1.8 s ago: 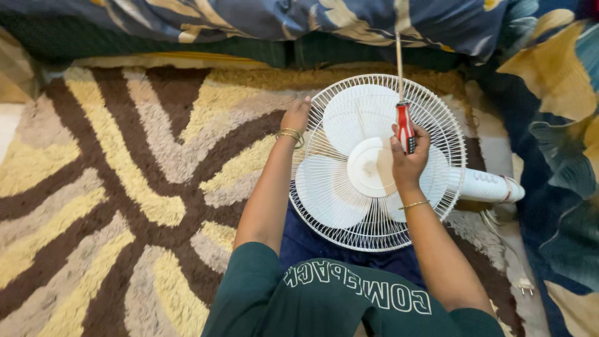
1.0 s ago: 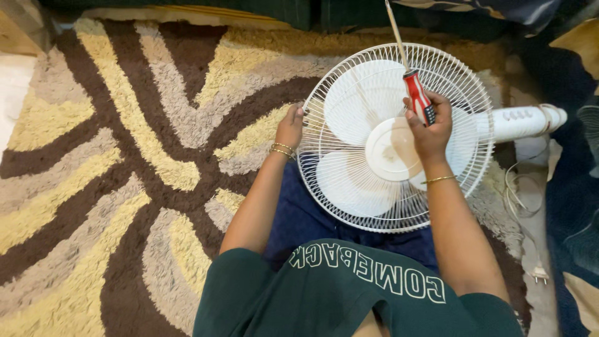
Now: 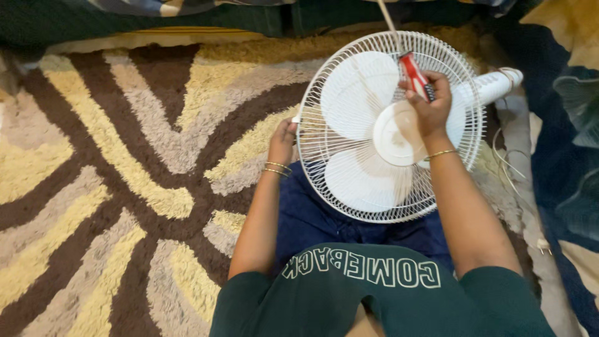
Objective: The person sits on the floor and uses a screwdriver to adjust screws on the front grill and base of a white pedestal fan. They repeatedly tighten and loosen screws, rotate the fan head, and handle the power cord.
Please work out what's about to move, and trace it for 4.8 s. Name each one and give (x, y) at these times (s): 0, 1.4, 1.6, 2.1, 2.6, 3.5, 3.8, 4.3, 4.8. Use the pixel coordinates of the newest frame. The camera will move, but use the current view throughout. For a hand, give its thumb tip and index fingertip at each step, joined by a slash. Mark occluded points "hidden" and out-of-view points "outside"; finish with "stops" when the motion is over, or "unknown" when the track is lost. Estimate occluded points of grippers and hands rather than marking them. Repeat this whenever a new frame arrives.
white pedestal fan: (401, 127) (387, 124) (381, 118) (391, 117) (410, 113) (387, 136) (388, 146) (381, 142) (371, 107)
red-handled screwdriver: (409, 62) (502, 90) (579, 135) (598, 169) outside outside (593, 238) (591, 230) (583, 168)
left hand: (294, 124)/(298, 122) (326, 34)/(322, 42) (316, 36)/(313, 42) (316, 33)/(311, 39) (437, 148)/(414, 108) (376, 133)/(321, 125) (373, 143)/(349, 130) (364, 124)/(345, 113) (376, 116)/(341, 82)
right hand: (409, 92)/(421, 77) (463, 123)/(480, 112) (535, 157)/(557, 154) (560, 189)/(579, 190) (576, 217)/(588, 215) (519, 228)/(540, 202) (513, 217)/(536, 196) (518, 212)/(536, 182) (523, 165)/(530, 158)

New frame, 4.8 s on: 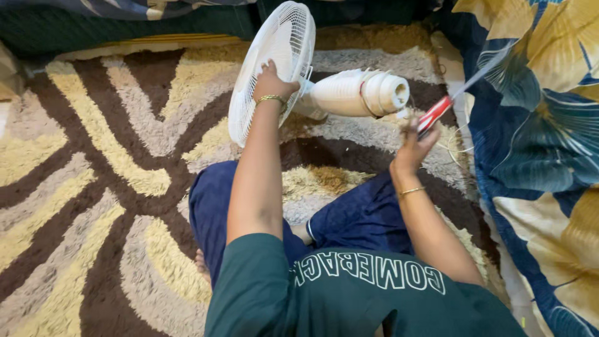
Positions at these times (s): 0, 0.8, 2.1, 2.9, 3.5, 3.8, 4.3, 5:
white pedestal fan: (295, 82) (296, 73) (301, 66) (296, 66) (290, 80) (278, 75) (281, 82) (282, 69)
red-handled screwdriver: (443, 106) (383, 117) (365, 136) stops
white power cord with plug: (447, 145) (447, 145) (422, 58) (366, 72) (345, 63) (345, 80) (363, 121) (357, 94)
left hand: (298, 89)/(267, 60) (303, 72)/(269, 46) (310, 52)/(286, 29) (308, 56)/(283, 31) (305, 91)/(280, 64) (326, 109)/(306, 74) (368, 159)/(373, 95) (375, 110)/(371, 45)
right hand: (416, 119)/(427, 116) (361, 142)/(375, 133) (400, 72)/(414, 60) (373, 112)/(384, 113) (364, 80)/(361, 74) (357, 104)/(360, 96) (381, 100)/(381, 102) (368, 140)/(373, 131)

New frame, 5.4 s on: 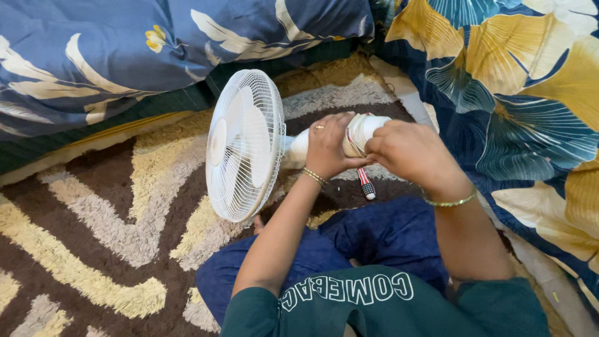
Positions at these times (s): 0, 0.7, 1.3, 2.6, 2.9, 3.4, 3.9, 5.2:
white pedestal fan: (265, 145) (277, 146) (278, 145) (278, 152) (279, 150) (274, 150) (272, 153) (265, 137)
white power cord with plug: (356, 137) (371, 157) (363, 163) (366, 146) (367, 147) (369, 171) (365, 170) (354, 124)
left hand: (373, 162)/(351, 114) (376, 174)/(359, 131) (375, 179)/(365, 140) (370, 159)/(358, 122) (371, 163)/(359, 125) (368, 181)/(357, 143) (376, 183)/(360, 143) (374, 149)/(360, 98)
right hand: (371, 159)/(376, 154) (366, 152)/(367, 147) (368, 138)/(367, 140) (372, 190)/(382, 191) (376, 182)/(384, 182) (344, 149)/(353, 146) (339, 143)/(349, 139) (375, 164)/(380, 147)

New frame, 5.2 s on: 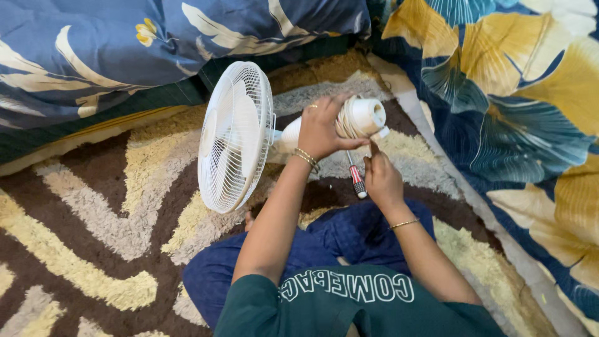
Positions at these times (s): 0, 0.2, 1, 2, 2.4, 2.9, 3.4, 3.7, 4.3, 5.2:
white power cord with plug: (346, 120) (342, 115) (353, 116) (354, 123) (355, 125) (353, 126) (355, 127) (355, 128) (358, 133) (357, 127)
left hand: (365, 145)/(350, 95) (362, 138)/(345, 89) (365, 143)/(348, 94) (368, 150)/(353, 99) (368, 151)/(355, 101) (368, 153)/(355, 103) (369, 154)/(355, 104) (370, 155)/(354, 104) (370, 161)/(356, 110) (253, 173)/(232, 159)
right hand: (367, 160)/(372, 143) (354, 178)/(356, 160) (393, 118)/(392, 107) (372, 149)/(377, 132) (367, 154)/(376, 137) (372, 154)/(389, 133) (372, 147)/(385, 138) (373, 146)/(384, 144) (379, 157)/(391, 131) (356, 131)/(374, 109)

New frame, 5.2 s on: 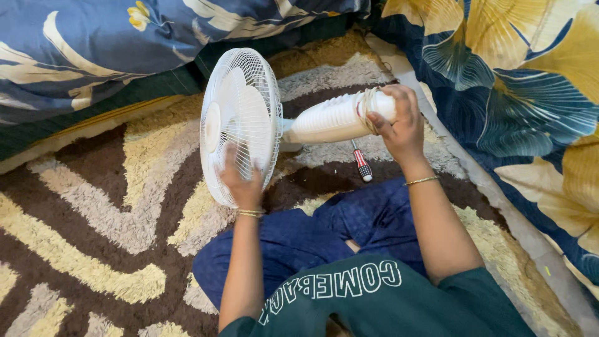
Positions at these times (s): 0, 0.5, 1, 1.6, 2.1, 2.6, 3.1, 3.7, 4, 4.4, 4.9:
white pedestal fan: (265, 125) (267, 125) (279, 112) (305, 125) (299, 128) (283, 124) (275, 130) (284, 136) (293, 139) (307, 139) (318, 135)
white power cord with plug: (367, 110) (384, 101) (403, 93) (437, 139) (435, 140) (412, 107) (401, 104) (408, 118) (419, 129) (440, 140) (436, 169)
left hand: (256, 160)/(234, 145) (215, 177)/(212, 183) (204, 184)/(197, 185) (219, 171)/(235, 164) (215, 172)/(234, 164) (211, 178)/(223, 168) (218, 174)/(216, 175) (287, 165)/(260, 147) (308, 160)/(272, 143) (331, 156)/(294, 133) (348, 158)/(312, 116)
right hand: (366, 114)/(385, 91) (383, 94)/(402, 77) (411, 85)/(426, 70) (458, 123)/(459, 125) (455, 133)/(457, 131) (429, 97)/(436, 90) (414, 91)/(427, 85) (422, 106)/(434, 99) (433, 119)/(440, 112) (452, 127)/(455, 124) (443, 156)/(459, 151)

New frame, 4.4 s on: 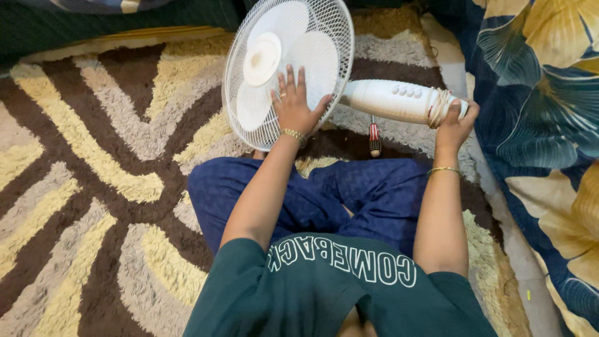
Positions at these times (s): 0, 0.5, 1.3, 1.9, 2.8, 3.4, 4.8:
white pedestal fan: (312, 80) (324, 79) (277, 64) (270, 56) (271, 45) (281, 43) (280, 43)
white power cord with plug: (439, 109) (428, 140) (352, 102) (341, 91) (332, 67) (338, 69) (340, 81)
left hand: (329, 99)/(299, 67) (344, 106)/(321, 56) (264, 85)/(235, 52) (264, 81)/(235, 54) (332, 102)/(317, 58) (334, 95)/(317, 46) (328, 99)/(319, 57)
right hand: (458, 101)/(462, 101) (442, 131)/(461, 133) (348, 115)/(384, 92) (331, 110)/(369, 74) (342, 82)/(363, 55) (375, 103)/(378, 94) (336, 120)/(335, 119)

